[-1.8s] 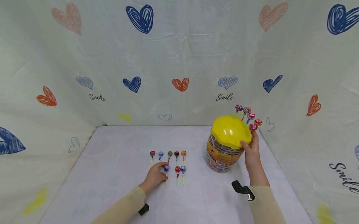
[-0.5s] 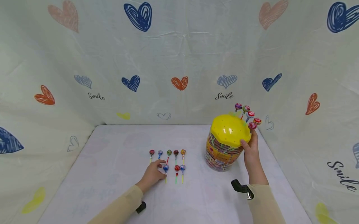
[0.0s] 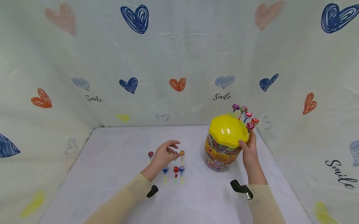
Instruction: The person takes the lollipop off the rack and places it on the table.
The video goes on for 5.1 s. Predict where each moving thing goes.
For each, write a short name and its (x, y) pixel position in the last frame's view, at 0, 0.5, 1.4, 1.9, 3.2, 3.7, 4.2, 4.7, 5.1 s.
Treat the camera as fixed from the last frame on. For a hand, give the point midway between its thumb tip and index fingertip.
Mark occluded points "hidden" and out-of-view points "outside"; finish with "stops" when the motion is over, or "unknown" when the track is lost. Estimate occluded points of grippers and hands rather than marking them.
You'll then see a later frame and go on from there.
purple lollipop: (236, 108) (236, 108) (236, 108) (236, 109) (219, 106) (198, 121) (177, 137) (165, 150) (159, 161)
left hand: (179, 150) (209, 137) (236, 112) (239, 112) (221, 108) (200, 123) (177, 140) (165, 154) (159, 164)

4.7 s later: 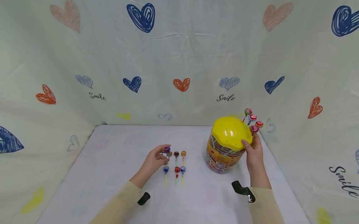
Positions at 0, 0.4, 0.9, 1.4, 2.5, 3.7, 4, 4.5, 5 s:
purple lollipop: (167, 151) (161, 161) (155, 166) (156, 169) stops
left hand: (167, 154) (161, 164) (155, 171) (155, 174) (156, 174) (166, 152) (184, 144) (216, 135) (238, 123)

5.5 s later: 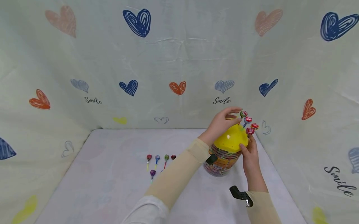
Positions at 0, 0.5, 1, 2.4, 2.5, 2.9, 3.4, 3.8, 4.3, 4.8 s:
green lollipop with red stick: (243, 114) (243, 117) (243, 116) (190, 131) (185, 136) (164, 153) (149, 165) (143, 168) (144, 171) (144, 172)
left hand: (242, 115) (246, 117) (246, 116) (191, 135) (186, 139) (164, 157) (148, 168) (142, 172) (142, 175) (142, 176)

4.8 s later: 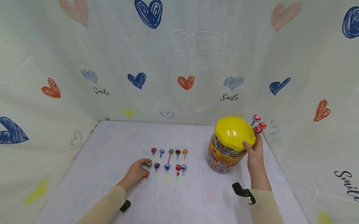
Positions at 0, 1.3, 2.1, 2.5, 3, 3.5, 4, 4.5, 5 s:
blue and red lollipop: (256, 118) (256, 118) (256, 118) (256, 118) (256, 118) (256, 118) (257, 120) (256, 117) (243, 111)
left hand: (147, 169) (148, 170) (170, 141) (199, 129) (235, 125) (254, 120) (261, 123) (261, 121) (247, 115)

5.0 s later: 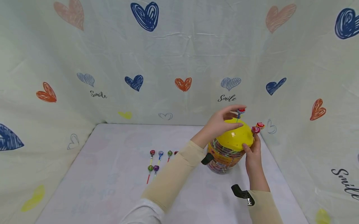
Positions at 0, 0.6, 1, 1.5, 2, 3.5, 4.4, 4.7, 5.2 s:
blue and red lollipop: (241, 111) (206, 128) (185, 141) (157, 152) (143, 155) (143, 162) stops
left hand: (244, 116) (208, 132) (186, 146) (157, 155) (142, 158) (141, 166) (151, 150) (173, 142) (208, 134)

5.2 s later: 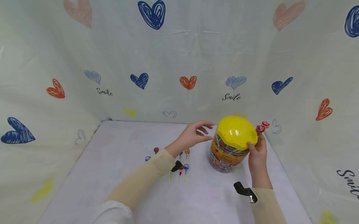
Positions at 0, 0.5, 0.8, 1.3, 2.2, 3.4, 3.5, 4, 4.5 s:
dark pink lollipop: (260, 129) (260, 129) (260, 129) (261, 129) (251, 114) (172, 131) (167, 132) (153, 152) (153, 152)
left hand: (212, 132) (240, 125) (253, 124) (264, 130) (253, 113) (171, 130) (165, 131) (145, 141) (142, 152)

